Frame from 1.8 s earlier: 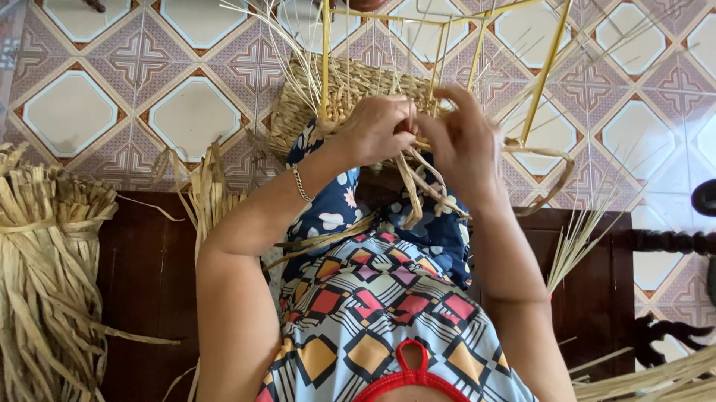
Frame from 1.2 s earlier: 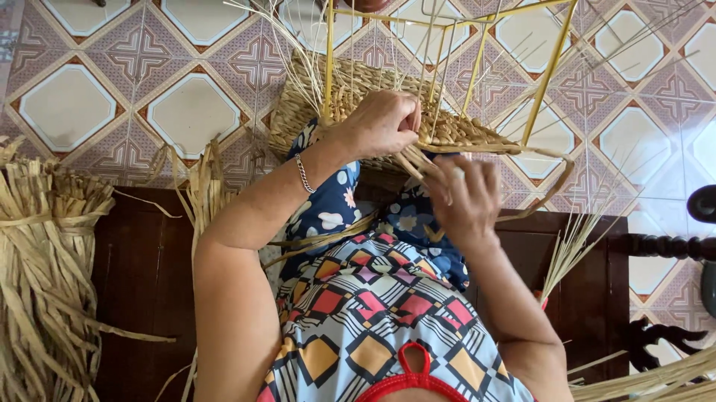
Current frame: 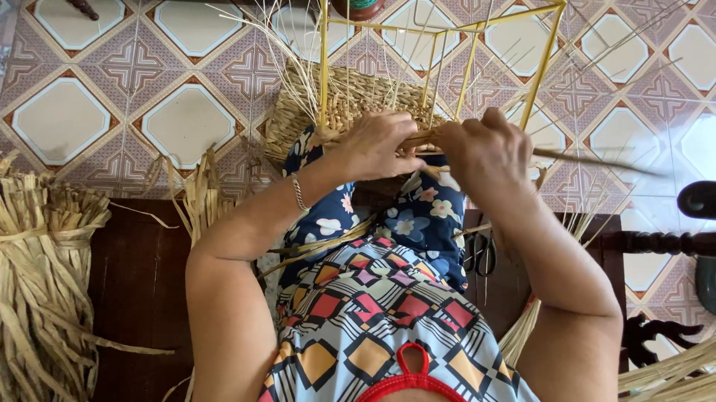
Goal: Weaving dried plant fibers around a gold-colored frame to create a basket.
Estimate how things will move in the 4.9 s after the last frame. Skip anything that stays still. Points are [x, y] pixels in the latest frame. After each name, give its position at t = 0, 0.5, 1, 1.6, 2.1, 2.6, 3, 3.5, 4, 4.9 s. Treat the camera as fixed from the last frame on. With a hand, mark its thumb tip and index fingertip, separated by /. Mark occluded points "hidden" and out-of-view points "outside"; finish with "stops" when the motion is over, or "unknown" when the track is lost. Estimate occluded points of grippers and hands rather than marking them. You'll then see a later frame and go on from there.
woven basket on gold wire frame: [412, 89] [411, 89] [409, 94] [407, 91] [410, 92] [403, 93] [404, 92] [404, 91] [398, 93] [391, 91]
left hand: [418, 158]/[407, 150] [406, 151]/[398, 142] [413, 125]/[397, 119] [406, 119]/[399, 63] [414, 134]/[422, 120] [406, 141]/[405, 135] [409, 117]/[401, 98] [412, 132]/[404, 137] [413, 142]/[409, 122] [389, 133]/[395, 129]
right hand: [438, 135]/[450, 139] [422, 138]/[438, 130] [451, 194]/[451, 177] [423, 202]/[437, 180] [420, 193]/[432, 172] [547, 126]/[483, 109] [548, 119]/[563, 113] [425, 116]/[421, 86] [424, 111]/[423, 121] [461, 135]/[447, 147]

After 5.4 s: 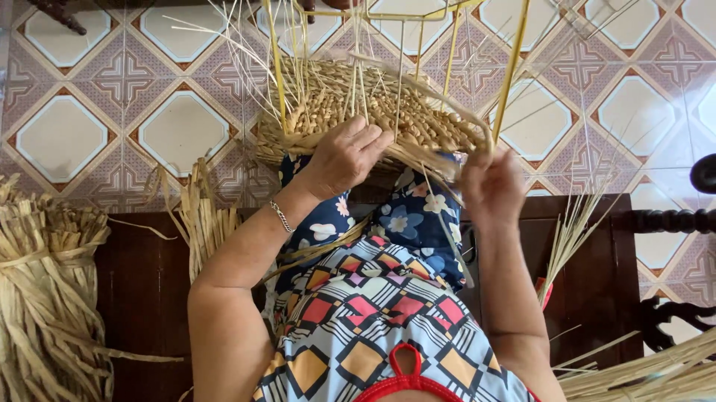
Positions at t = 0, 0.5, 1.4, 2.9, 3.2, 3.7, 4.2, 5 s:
left hand: [379, 144]/[389, 134] [390, 145]/[400, 128] [399, 129]/[401, 119] [422, 144]/[415, 140] [430, 146]/[417, 135] [427, 132]/[416, 102] [426, 138]/[417, 104] [413, 141]/[397, 115]
right hand: [480, 155]/[474, 155] [588, 187]/[573, 179] [446, 143]/[447, 137] [431, 153]/[440, 130] [433, 152]/[450, 150] [451, 151]/[440, 151] [466, 154]/[460, 152] [426, 108]/[429, 107]

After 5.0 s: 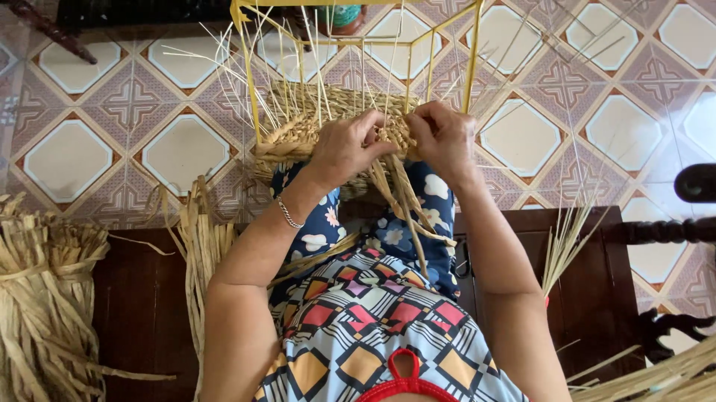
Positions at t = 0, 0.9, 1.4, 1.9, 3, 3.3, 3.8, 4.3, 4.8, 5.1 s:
left hand: [398, 149]/[382, 124] [403, 153]/[402, 143] [417, 152]/[416, 155] [416, 155]/[418, 149] [410, 165]/[410, 157] [406, 171]/[400, 163] [404, 168]/[396, 159] [407, 146]/[393, 140] [402, 162]/[399, 150] [397, 157]/[392, 127]
right hand: [410, 117]/[413, 117] [415, 129]/[421, 128] [384, 198]/[401, 182] [393, 196]/[404, 191] [431, 161]/[431, 148] [420, 157]/[432, 157] [411, 158]/[432, 154] [404, 181]/[407, 184] [403, 150]/[396, 130] [414, 137]/[415, 119]

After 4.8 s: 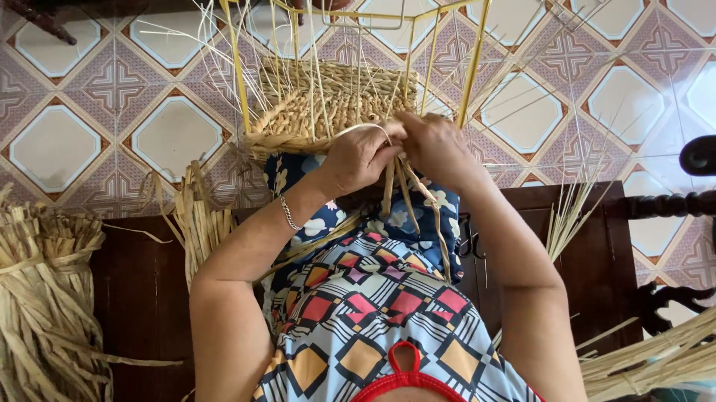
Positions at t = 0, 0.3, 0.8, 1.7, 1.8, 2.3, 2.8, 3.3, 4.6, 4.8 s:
left hand: [403, 149]/[400, 136] [398, 144]/[392, 113] [421, 146]/[422, 134] [413, 118]/[410, 115] [416, 126]/[418, 120] [414, 170]/[433, 140] [420, 151]/[433, 130] [433, 146]/[423, 141] [419, 146]/[420, 126] [418, 141]/[418, 117]
right hand: [404, 137]/[396, 116] [415, 123]/[416, 104] [433, 134]/[438, 131] [389, 196]/[411, 177] [406, 197]/[416, 181] [439, 159]/[440, 144] [453, 133]/[457, 133] [436, 152]/[458, 167] [438, 133]/[441, 140] [435, 132]/[436, 135]

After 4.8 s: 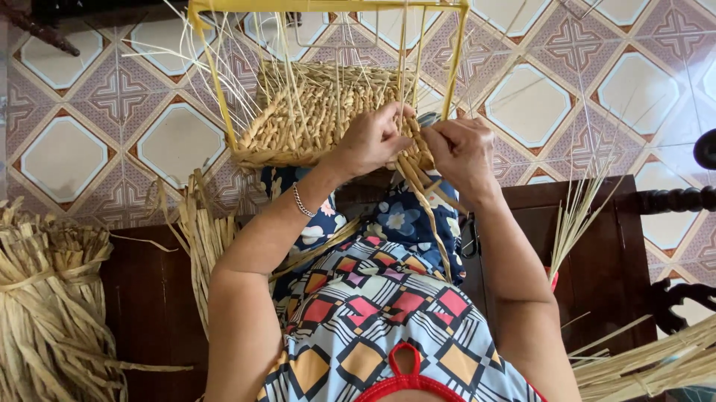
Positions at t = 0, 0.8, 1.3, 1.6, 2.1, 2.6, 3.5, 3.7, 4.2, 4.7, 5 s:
woven basket on gold wire frame: [331, 94] [332, 91] [334, 89] [330, 88] [330, 89] [332, 88] [324, 87] [324, 88] [322, 86] [317, 83] [301, 86]
left hand: [412, 139]/[411, 115] [422, 153]/[418, 142] [424, 146]/[420, 142] [425, 149]/[425, 146] [411, 167]/[420, 161] [429, 167]/[419, 154] [413, 141]/[409, 142] [409, 136]/[406, 139] [412, 136]/[408, 137] [409, 132]/[398, 127] [392, 127]/[386, 112]
right hand: [427, 130]/[429, 132] [428, 134]/[438, 132] [414, 180]/[426, 172] [416, 189]/[413, 179] [446, 153]/[446, 152] [446, 140]/[444, 145] [424, 166]/[432, 158] [411, 188]/[422, 180] [420, 148]/[442, 146] [418, 155]/[424, 164] [410, 139]/[428, 151]

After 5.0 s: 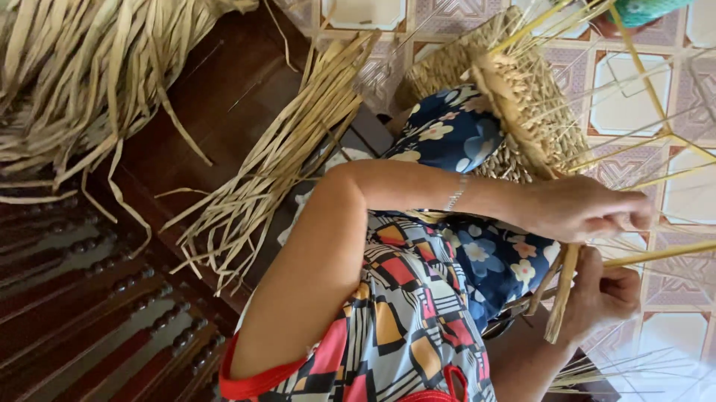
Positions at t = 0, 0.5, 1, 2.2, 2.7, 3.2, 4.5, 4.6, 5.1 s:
woven basket on gold wire frame: [582, 117] [588, 129] [601, 135] [609, 166] [614, 165] [623, 169] [604, 163] [611, 161] [599, 157]
long dried fiber strand: [392, 204] [392, 204] [392, 204] hidden [538, 338] [543, 347] hidden hidden hidden
dried fiber strand with thick brown end: hidden [338, 91] [401, 128] [503, 287] [509, 293] [513, 294] [596, 289] [606, 291] [607, 260]
left hand: [615, 240]/[630, 227] [346, 71]/[336, 67] [392, 130]/[395, 134] [573, 296]/[599, 285] [573, 298]/[594, 285] [562, 274]/[575, 279] [577, 265]/[608, 274] [590, 281]/[627, 269] [593, 263]/[593, 262]

